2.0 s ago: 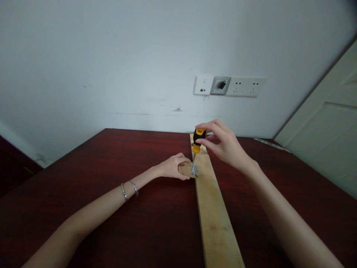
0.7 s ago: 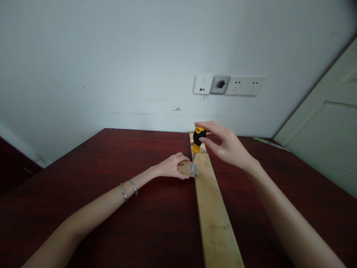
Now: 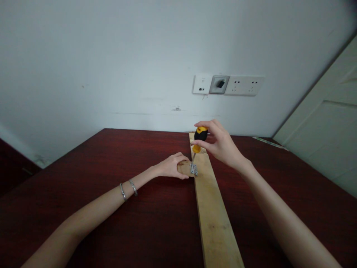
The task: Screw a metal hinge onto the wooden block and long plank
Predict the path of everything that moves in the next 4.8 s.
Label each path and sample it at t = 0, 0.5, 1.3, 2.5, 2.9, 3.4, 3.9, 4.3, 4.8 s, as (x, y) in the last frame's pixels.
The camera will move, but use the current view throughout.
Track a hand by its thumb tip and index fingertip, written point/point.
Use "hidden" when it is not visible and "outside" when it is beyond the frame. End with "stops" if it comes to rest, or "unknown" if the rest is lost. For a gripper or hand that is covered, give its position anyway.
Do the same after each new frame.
right hand: (195, 142)/(194, 127) (198, 139)/(195, 124) (196, 138)/(196, 125) (200, 135)/(195, 124) (203, 136)/(197, 123) (203, 136)/(196, 122) (202, 136)/(197, 124) (199, 138)/(196, 126) (201, 136)/(198, 123)

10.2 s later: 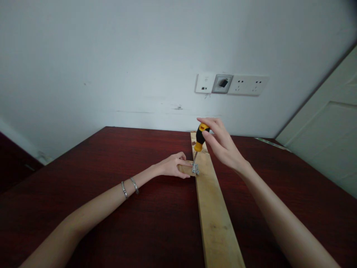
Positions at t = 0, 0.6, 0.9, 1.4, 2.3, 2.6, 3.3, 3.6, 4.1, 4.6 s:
yellow and black screwdriver: (200, 141) (199, 140) (201, 142) (201, 140) (200, 140) (200, 140) (210, 135) (206, 136) (206, 141) (204, 143)
right hand: (203, 134)/(196, 122) (203, 136)/(197, 122) (200, 136)/(200, 126) (202, 136)/(199, 123) (202, 137)/(199, 119) (203, 136)/(201, 118) (214, 129)/(216, 111) (209, 129)/(211, 111) (210, 136)/(211, 119) (208, 137)/(208, 120)

